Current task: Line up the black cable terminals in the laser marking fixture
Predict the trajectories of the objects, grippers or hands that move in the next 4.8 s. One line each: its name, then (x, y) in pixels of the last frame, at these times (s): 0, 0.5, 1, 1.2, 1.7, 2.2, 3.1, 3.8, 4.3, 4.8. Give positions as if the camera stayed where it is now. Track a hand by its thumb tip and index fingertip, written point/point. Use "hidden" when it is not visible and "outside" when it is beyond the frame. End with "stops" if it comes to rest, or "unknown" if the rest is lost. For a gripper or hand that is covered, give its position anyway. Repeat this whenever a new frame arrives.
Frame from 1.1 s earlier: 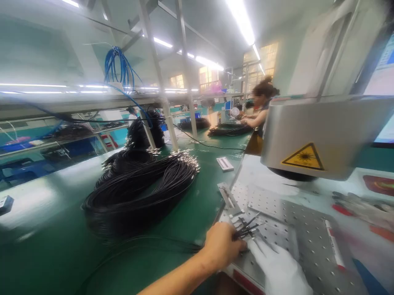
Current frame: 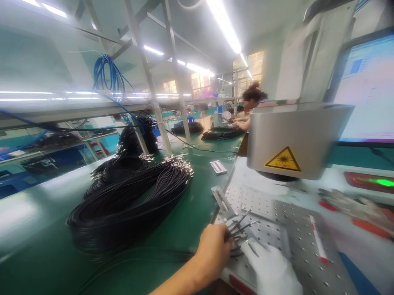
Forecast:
small bunch of black cables with metal terminals: (235, 233) (237, 235) (235, 235) (233, 236) (228, 237) (235, 235) (235, 235) (225, 240) stops
left hand: (228, 242)/(227, 247) (229, 244)/(231, 248) (230, 247)/(230, 249) (231, 250)/(226, 249) (220, 241)/(222, 235) (230, 235)/(230, 235) (231, 241)/(232, 235) (230, 226)/(229, 232) (224, 226)/(219, 232) (219, 230)/(216, 241)
right hand: (264, 265)/(242, 245) (267, 265)/(240, 243) (263, 256)/(240, 240) (262, 257)/(240, 239) (262, 256)/(238, 239) (260, 253)/(240, 240) (260, 249)/(239, 236) (258, 249)/(237, 236) (255, 250)/(238, 234) (264, 254)/(238, 237)

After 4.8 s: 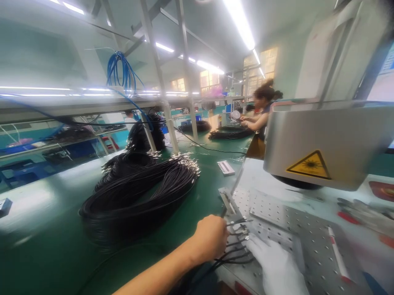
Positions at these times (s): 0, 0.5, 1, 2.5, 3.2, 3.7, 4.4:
small bunch of black cables with metal terminals: (233, 244) (234, 245) (238, 248) (240, 248) (239, 243) (246, 248) (230, 247)
left hand: (225, 232)/(222, 243) (231, 235)/(226, 241) (236, 240)/(232, 237) (229, 240)/(231, 242) (234, 242)/(239, 238) (239, 249)/(245, 247) (229, 191)/(227, 188)
right hand: (273, 263)/(245, 241) (268, 249)/(244, 234) (263, 244)/(243, 233) (261, 243)/(242, 230) (274, 244)/(253, 220) (272, 245)/(249, 222) (267, 258)/(268, 246)

